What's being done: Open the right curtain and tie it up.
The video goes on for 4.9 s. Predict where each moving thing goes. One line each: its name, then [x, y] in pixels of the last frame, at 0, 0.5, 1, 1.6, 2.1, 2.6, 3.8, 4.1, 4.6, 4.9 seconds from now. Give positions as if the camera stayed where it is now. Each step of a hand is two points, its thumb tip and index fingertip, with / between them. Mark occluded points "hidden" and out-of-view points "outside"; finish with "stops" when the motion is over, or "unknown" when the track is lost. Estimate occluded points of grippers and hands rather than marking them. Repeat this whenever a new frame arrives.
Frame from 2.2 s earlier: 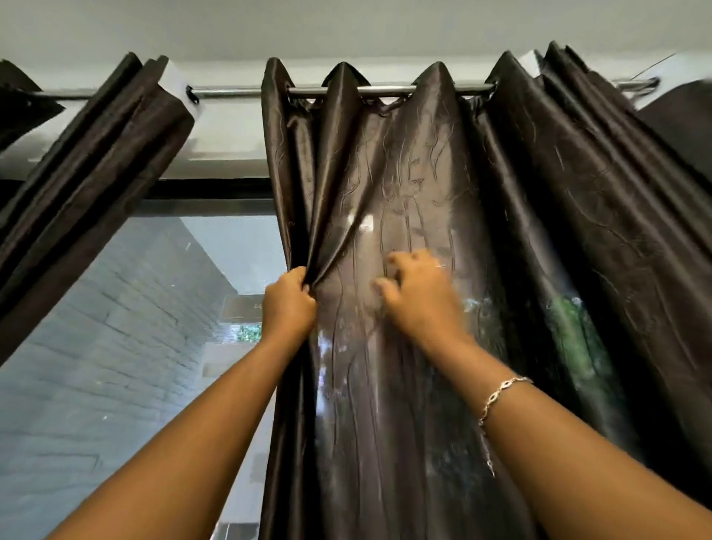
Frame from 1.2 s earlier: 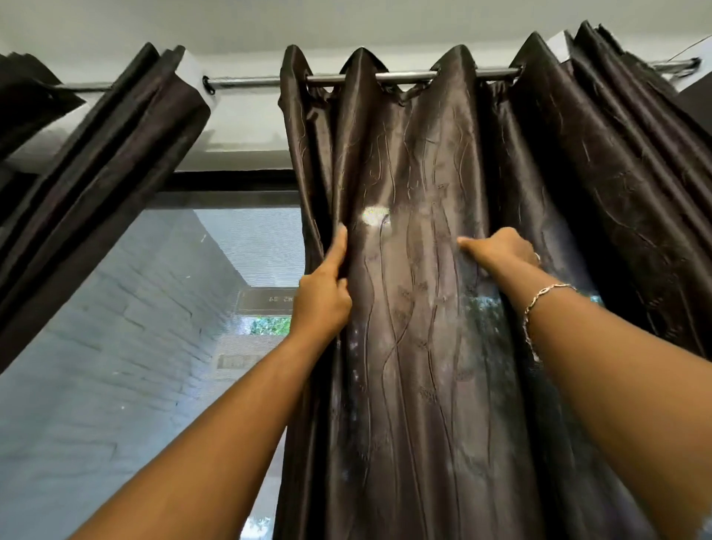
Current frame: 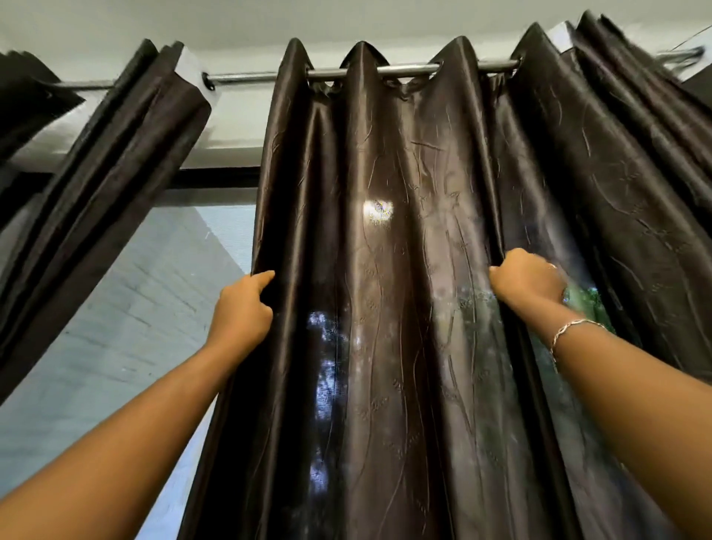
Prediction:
dark brown curtain: [400, 301] [349, 292] [354, 302] [405, 311] [416, 315] [432, 310] [225, 296] [281, 350] outside outside
left hand: [246, 304]/[266, 264] [207, 280]/[225, 248] [261, 259]/[235, 242] [268, 291]/[274, 279] [284, 292]/[297, 264] [364, 265]/[349, 304] [212, 251]/[222, 207] [232, 372]/[219, 300] outside outside
right hand: [501, 270]/[511, 269] [344, 224]/[349, 222] [328, 242]/[348, 235] [305, 298]/[339, 297] [349, 279]/[356, 253] [345, 324]/[336, 297] [236, 229]/[242, 222] [301, 312]/[332, 257] outside/[348, 450] outside

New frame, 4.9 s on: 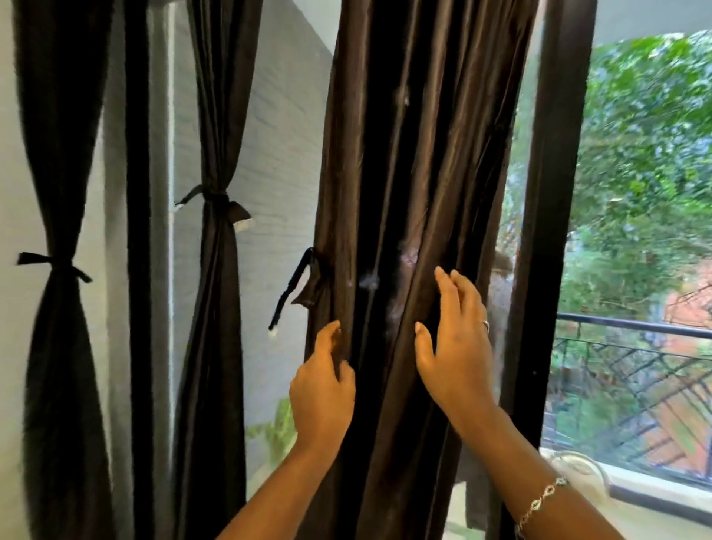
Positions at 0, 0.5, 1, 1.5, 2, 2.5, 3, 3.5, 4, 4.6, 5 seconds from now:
dark brown curtain: [400, 267] [421, 291] [434, 286] [424, 293] [420, 290] [426, 310] [414, 339] [421, 333] [432, 328] [435, 321] [432, 317]
left hand: [343, 359]/[336, 317] [336, 360]/[327, 337] [365, 313]/[348, 289] [331, 315]/[340, 286] [332, 327]/[346, 302] [359, 324]/[373, 321] [356, 332]/[364, 328] [359, 333]/[369, 328] [380, 342]/[388, 334] [382, 344]/[393, 334] [397, 349]/[409, 345]
right hand: [417, 322]/[437, 268] [366, 359]/[384, 329] [338, 340]/[334, 342] [407, 326]/[445, 302] [405, 341]/[416, 317] [346, 370]/[352, 341] [412, 342]/[456, 310] [403, 378]/[403, 345] [369, 392]/[369, 369] [452, 366]/[515, 339] [413, 415]/[428, 358]

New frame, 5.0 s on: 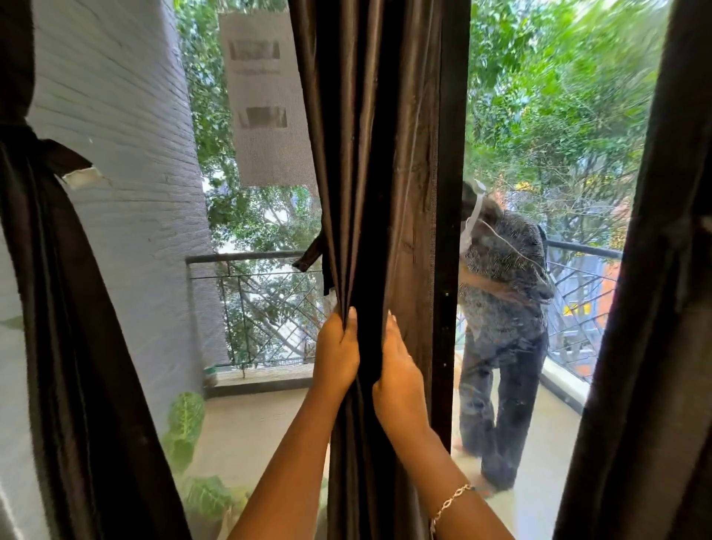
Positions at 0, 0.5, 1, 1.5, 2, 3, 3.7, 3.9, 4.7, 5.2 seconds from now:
dark brown curtain: [380, 262] [369, 256] [375, 243] [365, 227] [370, 218] [359, 187] [357, 204] [347, 209] [355, 172] [363, 179]
dark brown fabric tieback: [315, 253] [315, 253] [315, 253] [315, 253] [315, 253] [315, 253] [398, 209] [391, 202] [371, 196] [357, 233]
left hand: [353, 303]/[359, 296] [355, 312]/[353, 295] [361, 324]/[361, 293] [345, 334]/[324, 289] [396, 334]/[354, 273] [375, 213]/[383, 224] [362, 233]/[369, 229] [350, 221]/[348, 224] [358, 245]/[359, 190] [413, 181]/[372, 216]
right hand: [380, 364]/[385, 304] [364, 381]/[363, 332] [390, 249]/[384, 244] [389, 266]/[394, 238] [378, 270]/[376, 255] [363, 260]/[366, 227] [388, 223]/[370, 212] [403, 217]/[405, 237] [367, 190]/[345, 203] [357, 225]/[351, 235]

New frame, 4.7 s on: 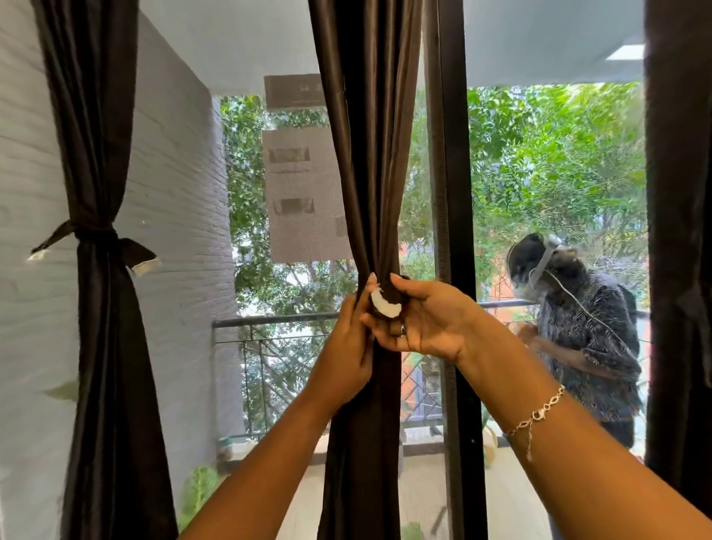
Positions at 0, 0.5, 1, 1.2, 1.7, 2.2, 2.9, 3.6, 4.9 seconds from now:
dark brown curtain: [376, 273] [383, 293] [383, 293] [383, 293] [383, 293] [383, 293] [383, 293] [383, 293] [410, 342]
dark brown fabric tieback: [389, 293] [378, 324] [388, 287] [393, 286] [385, 268] [397, 268] [388, 272] [388, 283] [389, 288]
left hand: [378, 324]/[379, 276] [426, 270]/[391, 299] [381, 277]/[390, 281] [386, 294]/[401, 286] [384, 291]/[376, 258] [388, 286]/[377, 288] [388, 276]/[374, 297] [390, 276]/[381, 298] [414, 366]/[393, 375]
right hand: [385, 277]/[367, 290] [378, 307]/[373, 316] [396, 317]/[384, 292] [404, 278]/[406, 282] [372, 238]/[377, 249] [385, 230]/[392, 236] [405, 274]/[401, 274] [372, 306]/[396, 293] [410, 323]/[416, 320]

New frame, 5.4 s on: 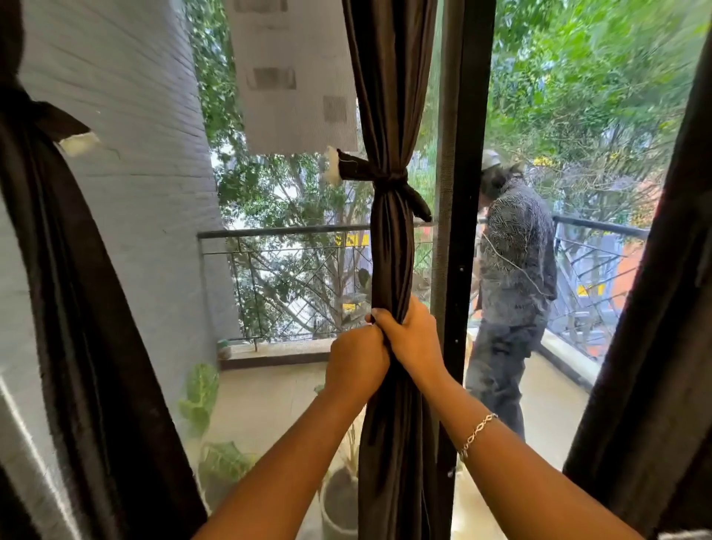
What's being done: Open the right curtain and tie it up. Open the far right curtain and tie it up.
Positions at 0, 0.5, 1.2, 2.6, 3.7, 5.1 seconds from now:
dark brown curtain: [393, 256] [372, 27] outside [471, 106] outside outside
left hand: [379, 330]/[375, 337] [401, 74]/[378, 60] outside [499, 171]/[473, 116] outside outside
right hand: [375, 310]/[379, 305] [419, 8]/[429, 24] outside [483, 95]/[518, 51] outside outside

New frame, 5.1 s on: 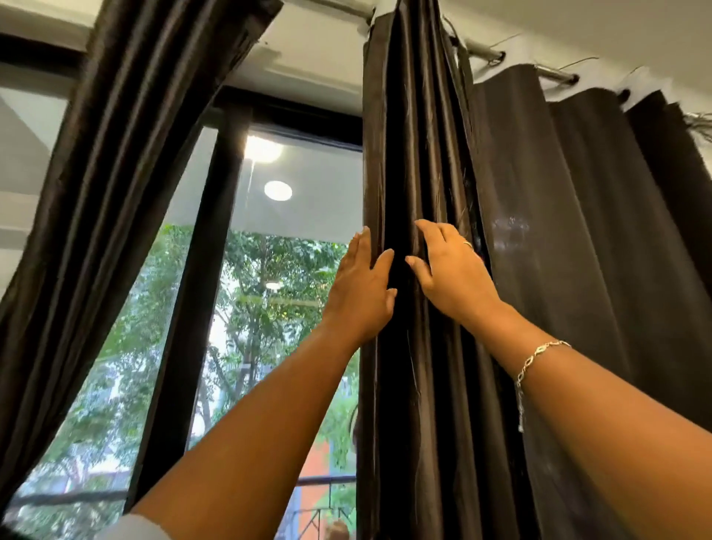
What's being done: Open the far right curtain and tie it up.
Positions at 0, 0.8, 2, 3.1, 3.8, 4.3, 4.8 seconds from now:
dark brown curtain: [428, 289] [379, 250] [306, 258] [349, 257] [354, 237] [390, 240] [354, 234]
left hand: [390, 282]/[388, 238] [300, 226]/[305, 193] [180, 252]/[211, 204] [239, 238]/[246, 178] [295, 189]/[287, 200] [341, 207]/[343, 193] [298, 211]/[308, 166]
right hand: [409, 253]/[418, 214] [377, 185]/[412, 150] [325, 185]/[351, 180] [382, 197]/[403, 174] [324, 190]/[328, 184] [434, 178]/[451, 164] [342, 177]/[347, 172]

